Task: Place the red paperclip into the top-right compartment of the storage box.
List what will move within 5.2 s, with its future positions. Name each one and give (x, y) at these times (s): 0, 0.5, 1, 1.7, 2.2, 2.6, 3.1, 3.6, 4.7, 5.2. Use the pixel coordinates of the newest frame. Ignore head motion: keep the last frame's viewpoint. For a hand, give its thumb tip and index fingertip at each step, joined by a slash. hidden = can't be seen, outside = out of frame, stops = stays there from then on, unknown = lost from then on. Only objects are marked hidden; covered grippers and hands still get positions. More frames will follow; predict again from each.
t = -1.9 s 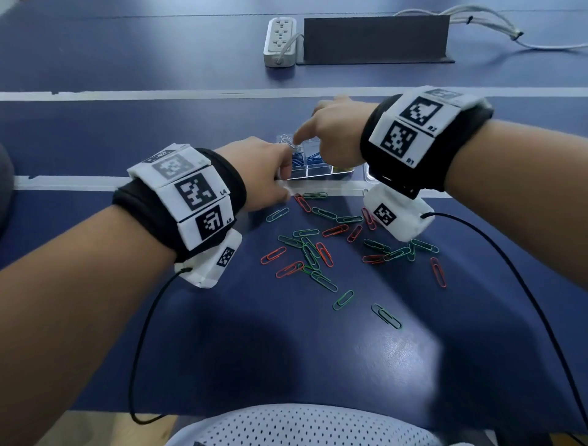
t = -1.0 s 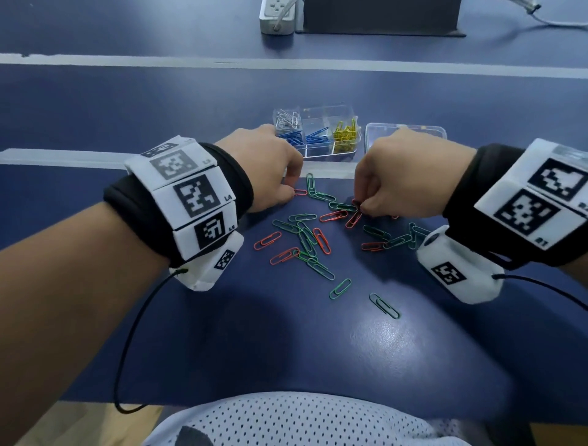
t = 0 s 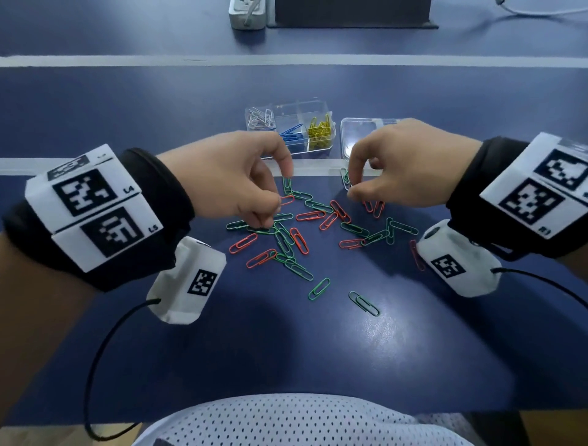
red paperclip: (300, 241) (300, 241) (300, 241) (300, 241) (300, 241) (304, 225) hidden hidden (316, 177) (296, 108)
left hand: (270, 202)/(290, 185) (295, 230)/(293, 213) (283, 223)/(287, 226) (299, 195)/(307, 206) (313, 200)/(305, 210) (321, 239)/(319, 221) (309, 221)/(306, 220) (299, 181)/(292, 196) (307, 195)/(324, 167) (290, 122)/(311, 98)
right hand: (343, 192)/(349, 192) (344, 188)/(350, 192) (346, 185)/(338, 184) (329, 186)/(329, 189) (265, 113)/(263, 114) (287, 125)/(288, 125) (345, 212)/(337, 203) (336, 195)/(330, 196) (344, 212)/(329, 207) (336, 142)/(327, 149)

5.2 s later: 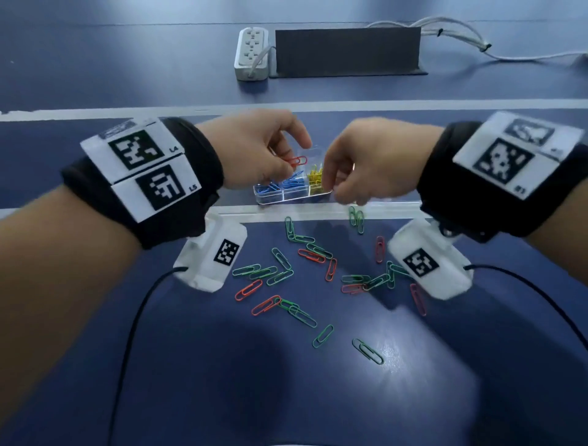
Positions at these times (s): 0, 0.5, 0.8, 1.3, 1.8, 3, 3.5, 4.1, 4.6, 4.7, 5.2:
red paperclip: (266, 305) (266, 305) (266, 305) (266, 305) (266, 305) (266, 305) (266, 305) (266, 305) (271, 301) (272, 306) (282, 269)
red paperclip: (297, 161) (303, 142) (307, 158) (312, 160) hidden hidden hidden hidden hidden hidden hidden
red paperclip: (311, 256) (311, 256) (311, 256) (311, 256) (311, 256) (314, 261) (307, 244) hidden hidden hidden hidden
small bunch of red paperclips: hidden hidden (331, 150) (312, 162) (312, 162) (312, 162) (312, 162) (312, 162) (312, 162) (312, 162) hidden
left hand: (291, 172)/(310, 150) (299, 151)/(314, 116) (313, 156)/(320, 119) (301, 134)/(322, 113) (296, 140)/(318, 125) (318, 253)/(317, 248) (303, 239)/(321, 233) (278, 241)/(309, 250) (276, 312)/(263, 295) (272, 306)/(259, 304) (283, 264)/(299, 262)
right hand: (335, 191)/(327, 196) (322, 141)/(308, 138) (317, 144)/(313, 143) (325, 124)/(316, 132) (336, 141)/(315, 144) (381, 243)/(370, 246) (328, 275)/(307, 280) (345, 269)/(332, 285) (342, 289)/(339, 286) (344, 283)/(335, 283) (331, 241)/(315, 247)

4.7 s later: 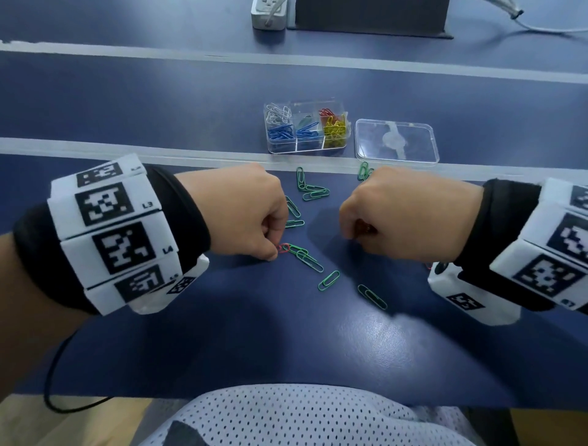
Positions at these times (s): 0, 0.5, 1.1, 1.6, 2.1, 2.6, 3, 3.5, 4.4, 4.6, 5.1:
red paperclip: (281, 248) (294, 212) (310, 181) hidden hidden hidden hidden hidden (296, 98) (305, 88) (331, 109)
red paperclip: hidden hidden (343, 170) (352, 165) (353, 173) (351, 164) (349, 148) (354, 124) (328, 110) hidden hidden
red paperclip: hidden hidden hidden hidden hidden hidden hidden hidden (296, 99) (305, 88) (331, 109)
green paperclip: hidden hidden hidden (343, 191) (341, 186) (345, 170) (343, 166) (330, 208) stops
left hand: (281, 250)/(269, 246) (295, 208)/(311, 208) (353, 210)/(342, 198) (344, 203)/(341, 205) (332, 188)/(334, 195) (344, 172)/(341, 179) (334, 176)/(331, 187) (333, 189)/(326, 195) (300, 118)/(313, 74) (302, 99)/(320, 59) (333, 83)/(352, 47)
right hand: (354, 231)/(345, 234) (345, 190)/(328, 194) (344, 168)/(334, 159) (352, 162)/(344, 156) (352, 170)/(349, 165) (353, 159)/(353, 154) (356, 143)/(354, 134) (354, 111)/(354, 112) (339, 71)/(314, 67) (350, 73)/(319, 74) (374, 117)/(347, 119)

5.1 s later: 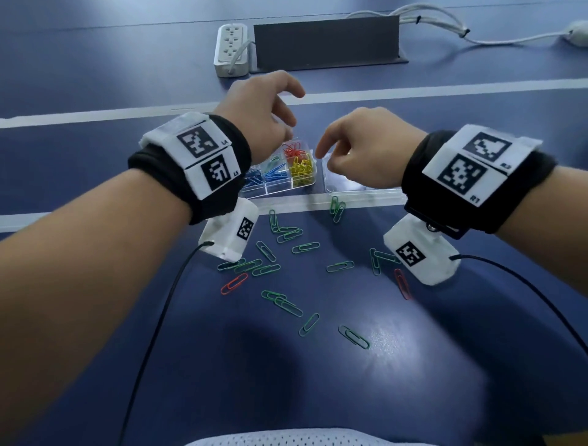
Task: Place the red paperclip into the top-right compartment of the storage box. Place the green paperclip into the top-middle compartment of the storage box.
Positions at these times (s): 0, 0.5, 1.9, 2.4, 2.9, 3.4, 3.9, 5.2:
red paperclip: (234, 283) (234, 283) (291, 136) (295, 150) hidden hidden hidden hidden
red paperclip: (402, 284) hidden (301, 134) (297, 149) hidden hidden hidden hidden
small bunch of green paperclips: (337, 209) (337, 209) (337, 209) (337, 209) (333, 205) (321, 209) hidden hidden
left hand: (293, 128)/(306, 93) (278, 218)/(270, 219) (294, 126)/(291, 135) (295, 147)/(289, 148) (264, 212)/(284, 207) (266, 208)/(269, 211) (269, 207)/(288, 212) (259, 168)/(279, 171)
right hand: (336, 155)/(312, 158) (327, 235)/(319, 244) (302, 121)/(292, 126) (322, 137)/(306, 146) (328, 214)/(313, 217) (321, 203)/(303, 207) (333, 213)/(317, 222) (299, 160)/(285, 171)

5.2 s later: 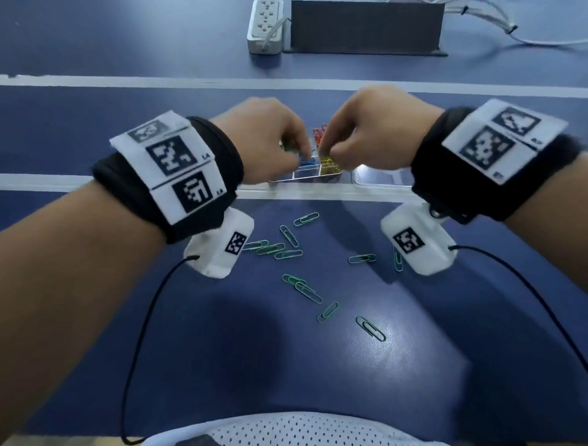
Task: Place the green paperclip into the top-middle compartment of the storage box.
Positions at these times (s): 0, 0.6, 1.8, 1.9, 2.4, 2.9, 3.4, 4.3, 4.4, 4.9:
green paperclip: (362, 258) (362, 258) (362, 258) (362, 258) (362, 258) (362, 258) (362, 258) (309, 147) (303, 136) (302, 143)
small bunch of green paperclips: (266, 247) (266, 247) (262, 247) (275, 247) (281, 242) (287, 235) (294, 229) (294, 210) (292, 193) (286, 109)
left hand: (292, 152)/(311, 157) (303, 137)/(304, 82) (278, 245)/(286, 226) (278, 254)/(282, 229) (270, 252)/(272, 240) (267, 240)/(271, 242) (283, 229)/(309, 232) (294, 220)/(308, 218) (291, 194)/(305, 193) (291, 119)/(298, 103)
right hand: (334, 148)/(317, 158) (304, 123)/(299, 108) (300, 219)/(284, 209) (299, 220)/(281, 214) (287, 217)/(280, 222) (278, 224)/(277, 214) (329, 225)/(318, 234) (314, 137)/(300, 145) (311, 124)/(294, 126) (296, 97)/(288, 65)

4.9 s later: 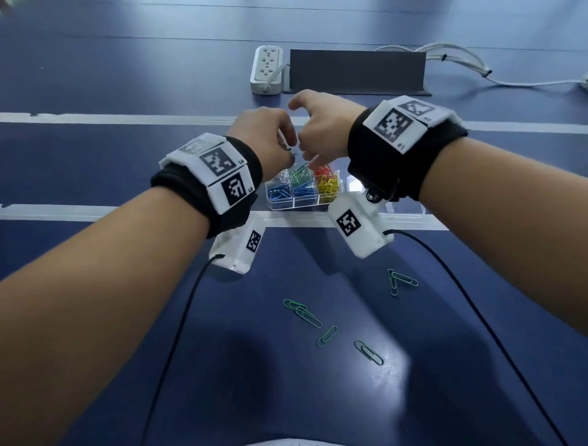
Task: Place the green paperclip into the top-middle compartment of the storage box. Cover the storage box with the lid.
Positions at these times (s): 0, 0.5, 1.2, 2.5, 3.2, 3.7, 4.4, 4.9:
pair of green paperclips: (369, 352) (369, 352) (369, 352) (364, 340) hidden hidden hidden hidden
small bunch of green paperclips: (302, 313) (302, 313) (302, 313) (311, 319) (295, 287) hidden hidden hidden
small bunch of green paperclips: (287, 145) (301, 175) stops
left hand: (292, 154)/(298, 140) (315, 155)/(319, 147) (285, 156)/(293, 143) (314, 319)/(319, 293) (293, 291)/(313, 285) (299, 316)/(296, 306) (276, 298)/(290, 299) (285, 175)/(296, 174)
right hand: (296, 135)/(289, 107) (338, 141)/(320, 118) (397, 287)/(382, 274) (354, 343)/(357, 331) (330, 332)/(307, 334) (323, 335)/(305, 333) (298, 157)/(285, 153) (314, 140)/(293, 139)

